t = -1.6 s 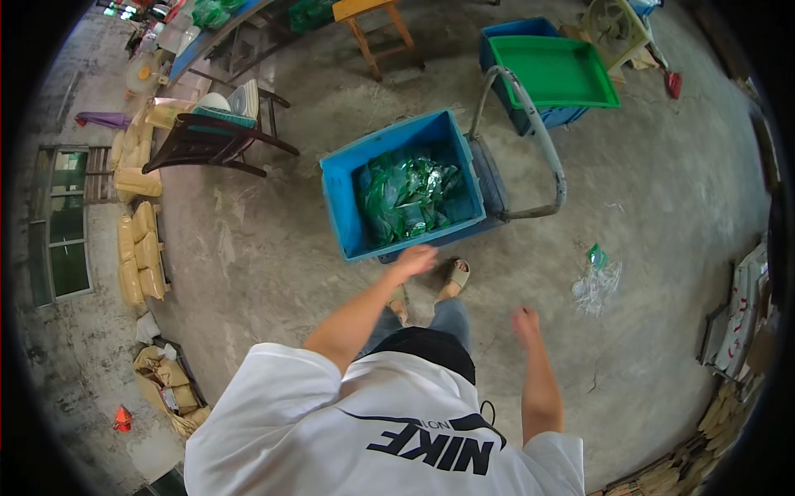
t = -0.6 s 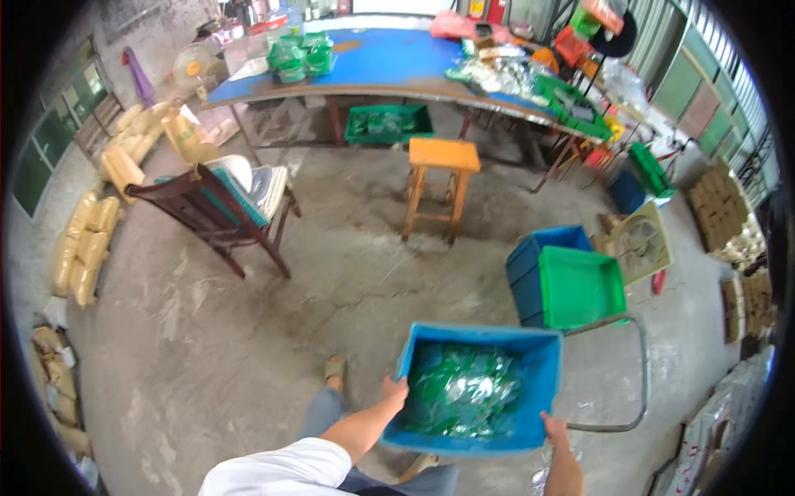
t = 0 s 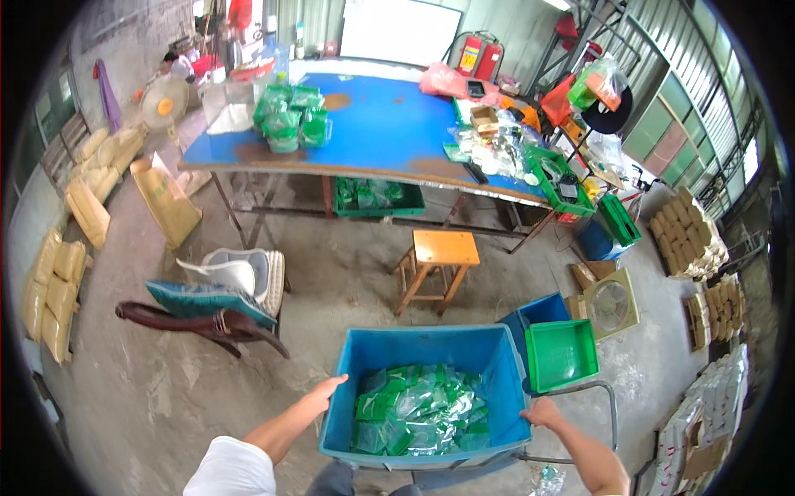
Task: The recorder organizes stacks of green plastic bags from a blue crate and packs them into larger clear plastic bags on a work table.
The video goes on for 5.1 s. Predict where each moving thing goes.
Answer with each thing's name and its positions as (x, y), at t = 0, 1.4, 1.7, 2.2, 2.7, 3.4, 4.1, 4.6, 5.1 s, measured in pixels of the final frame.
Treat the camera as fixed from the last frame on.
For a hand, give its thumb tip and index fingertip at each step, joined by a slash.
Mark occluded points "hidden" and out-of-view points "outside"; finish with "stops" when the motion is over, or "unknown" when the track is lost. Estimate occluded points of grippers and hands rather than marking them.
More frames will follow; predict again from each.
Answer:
large blue plastic crate: (426, 394) (400, 92) (380, 75) (382, 71) (382, 75) (386, 73) (394, 75) (387, 81) (387, 81)
single small green-edged bag: hidden hidden (331, 65) (331, 65) (337, 78) (325, 67) (359, 20) (396, 54) (414, 135)
heap of loose green-edged bags: (420, 412) (393, 93) (377, 74) (385, 77) (394, 74) (389, 82) stops
left hand: (349, 374)/(349, 383) (405, 91)/(406, 95) (397, 83)/(393, 95) (331, 85)/(329, 86) (331, 89)/(331, 90) (322, 70)/(319, 73) (350, 32)/(349, 31) (396, 74)/(395, 71) (385, 90)/(389, 99)
right hand: (520, 413)/(532, 419) (477, 109)/(477, 105) (419, 72)/(425, 68) (385, 79)/(391, 70) (383, 76)/(394, 75) (381, 80)/(389, 76) (377, 75)/(387, 71) (401, 72)/(394, 75) (415, 149)/(409, 155)

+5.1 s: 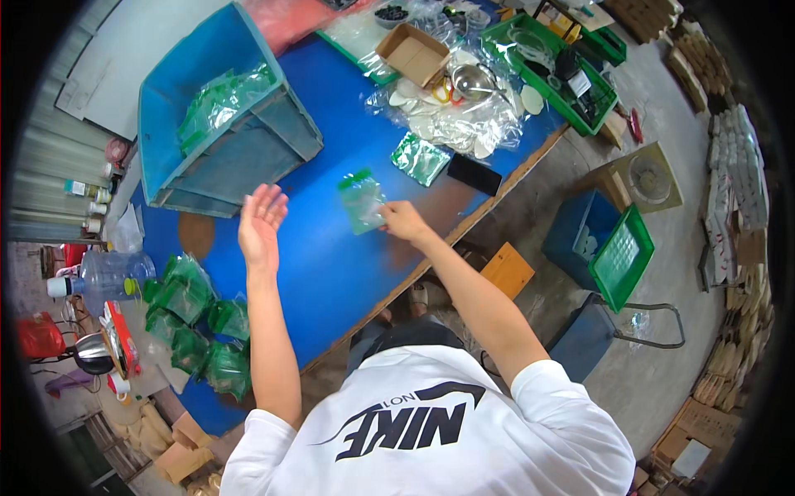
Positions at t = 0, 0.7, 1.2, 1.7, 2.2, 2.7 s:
large blue plastic crate: (224, 118) (224, 118) (224, 118) (223, 106) (215, 141) (237, 172)
single small green-edged bag: (361, 201) (415, 155) stops
heap of loose green-edged bags: (224, 107) (224, 107) (224, 107) (225, 107) (227, 143) (265, 188)
left hand: (248, 197)/(266, 185) (313, 321)/(326, 318) (313, 262)/(281, 232) (195, 151)/(190, 160) (190, 204)/(225, 216) (219, 216)/(242, 179)
right hand: (377, 207)/(376, 220) (430, 159)/(446, 162) (302, 237)/(306, 247) (289, 57)/(311, 51) (329, 162)/(335, 145) (367, 227)/(376, 215)

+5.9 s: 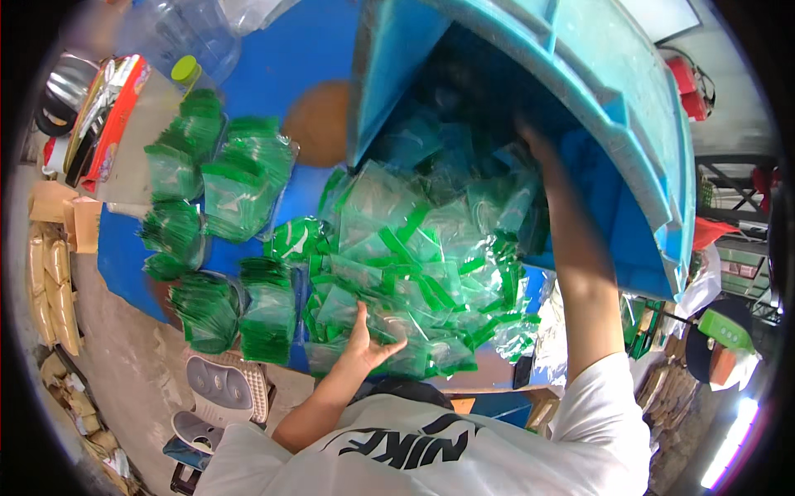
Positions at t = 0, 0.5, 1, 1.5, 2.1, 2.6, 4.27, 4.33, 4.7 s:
heap of loose green-edged bags: (422, 254) (405, 248) (396, 276) (413, 271) stops
left hand: (350, 302)/(376, 316) (366, 263)/(389, 287) (352, 368)/(332, 335) (366, 331)/(339, 301) (359, 395)/(342, 370) (277, 442)/(286, 442) (162, 370)/(169, 366) (161, 366)/(166, 362) (206, 342)/(206, 336)

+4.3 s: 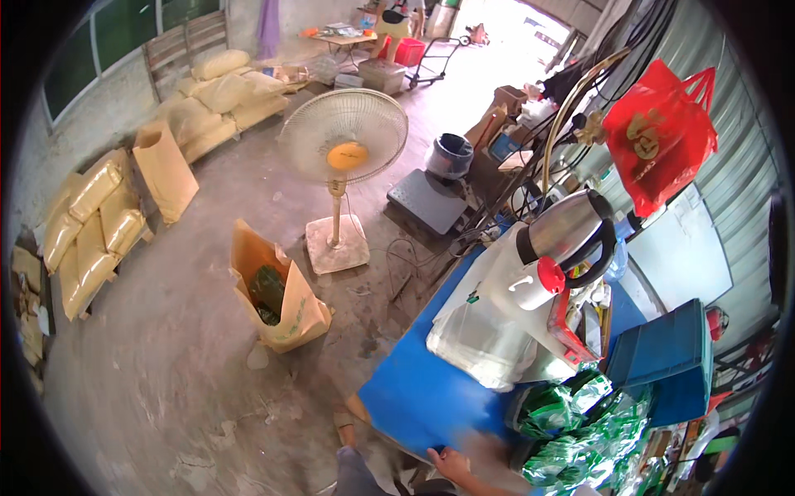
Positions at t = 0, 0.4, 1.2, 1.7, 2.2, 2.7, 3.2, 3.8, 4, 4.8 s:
stack of green-edged bags: (555, 464) (555, 464) (555, 464) (555, 464) (555, 464) (555, 464) (549, 454) (546, 443) (547, 441) (493, 435)
left hand: (312, 485)/(309, 479) (377, 477)/(375, 471) (425, 447)/(427, 445) (426, 442)/(430, 443) (399, 473)/(388, 470) (435, 475)/(456, 475) (457, 495)/(466, 492) (439, 492)/(447, 492) (443, 494)/(451, 495) (479, 454)/(489, 410)
right hand: (431, 455)/(442, 458) (434, 471)/(444, 462) (433, 472)/(441, 471) (430, 473)/(437, 470) (429, 448)/(442, 448) outside/(434, 486) (546, 456)/(569, 442) (543, 452)/(557, 429) (546, 447)/(560, 427) (500, 439)/(504, 427)

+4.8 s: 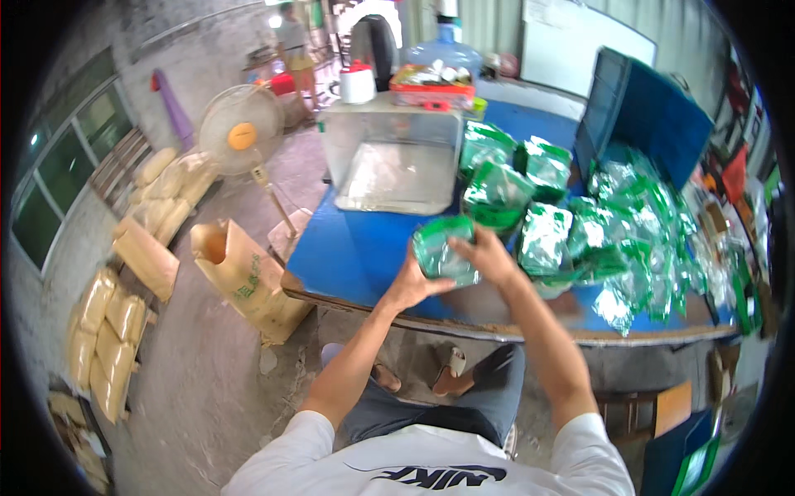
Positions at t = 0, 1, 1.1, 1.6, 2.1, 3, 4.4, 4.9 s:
stack of green-edged bags: (447, 250) (438, 250) (435, 254) (447, 268) (446, 274) (455, 301) (470, 325) (470, 323)
left hand: (454, 286)/(426, 228) (443, 277)/(434, 255) (435, 282)/(426, 257) (438, 295)/(410, 244) (439, 306)/(419, 253) (445, 326)/(450, 275) (410, 199)/(397, 205) (405, 190)/(396, 186)
right hand: (450, 242)/(450, 232) (448, 257)/(441, 253) (463, 252)/(462, 244) (459, 270)/(470, 252) (451, 271)/(456, 255) (446, 331)/(459, 261) (492, 311)/(477, 299) (492, 306)/(473, 297)

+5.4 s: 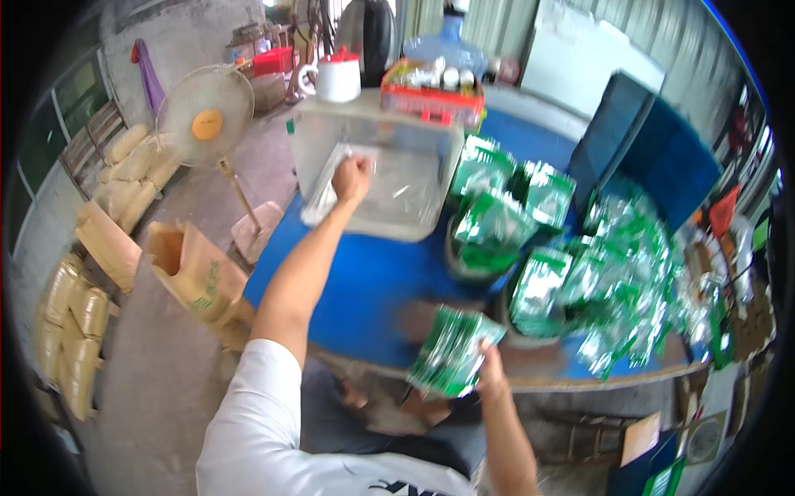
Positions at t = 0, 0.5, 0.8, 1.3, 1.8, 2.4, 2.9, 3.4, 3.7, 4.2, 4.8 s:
stack of green-edged bags: (455, 352) (437, 354) (428, 345) (406, 357) (444, 328) (476, 346) (487, 376) (451, 356) (462, 357) (453, 346) (409, 342)
large clear plastic bag: (373, 192) (375, 276) (374, 288) (356, 307) (424, 340) (443, 354) (461, 367) (437, 351) (452, 362) (449, 355) (430, 346)
large clear plastic bag: hidden hidden hidden (357, 257) (357, 257) (357, 257) (370, 206) hidden hidden hidden hidden
left hand: (370, 160)/(363, 166) (382, 253)/(370, 253) (409, 315)/(398, 315) (383, 302)/(374, 306) (445, 344)/(432, 342) (354, 335)/(350, 323) (380, 243)/(365, 218) (500, 337)/(501, 330) (523, 326)/(521, 321) (394, 327)/(343, 290) (350, 318)/(392, 320)
right hand: (476, 343)/(466, 335) (440, 340)/(444, 321) (434, 319)/(419, 321) (396, 346)/(389, 333) (449, 296)/(436, 300) (490, 328)/(486, 317) (505, 357)/(501, 333) (456, 331)/(462, 307) (465, 331)/(469, 302) (452, 324)/(443, 314) (412, 312)/(406, 314)

